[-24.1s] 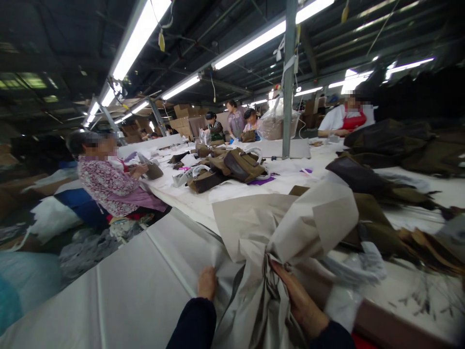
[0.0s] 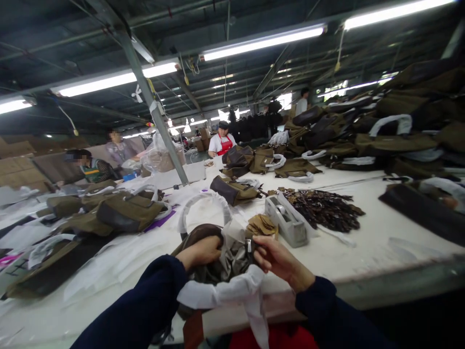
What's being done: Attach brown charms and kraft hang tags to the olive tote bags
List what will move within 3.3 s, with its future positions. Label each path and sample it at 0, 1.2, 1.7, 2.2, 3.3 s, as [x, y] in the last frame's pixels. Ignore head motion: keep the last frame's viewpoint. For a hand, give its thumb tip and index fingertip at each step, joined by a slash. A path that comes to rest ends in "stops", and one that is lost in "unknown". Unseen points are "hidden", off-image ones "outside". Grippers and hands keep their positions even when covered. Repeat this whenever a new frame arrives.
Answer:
crumpled grey stuffing paper: [232, 254] [225, 248] [217, 259] hidden hidden
olive tote bag with white-wrapped handles: [214, 271] [219, 266] [219, 267] [220, 259] [238, 262]
left hand: [223, 256]/[227, 256] [223, 269]/[225, 256] [203, 247]/[210, 242] [207, 246]/[212, 245] [265, 267]/[266, 266]
right hand: [258, 237]/[268, 254] [239, 249]/[223, 237] unknown

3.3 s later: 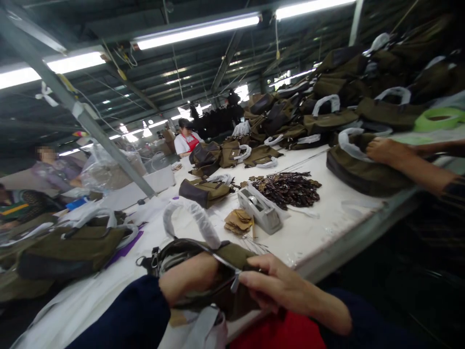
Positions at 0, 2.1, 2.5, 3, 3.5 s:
olive tote bag with white-wrapped handles: [207, 281] [190, 287] [191, 282] [199, 279] [200, 286]
coiled dark shoulder strap: hidden [163, 301] [96, 263] [186, 251] [196, 263]
left hand: [238, 273]/[240, 271] [166, 308]/[167, 298] [92, 286]/[91, 272] [180, 262]/[188, 256] [175, 273]/[180, 266]
right hand: [239, 276]/[248, 290] [204, 294]/[207, 292] [214, 280]/[214, 288] [221, 277]/[221, 286] [229, 276]/[229, 283]

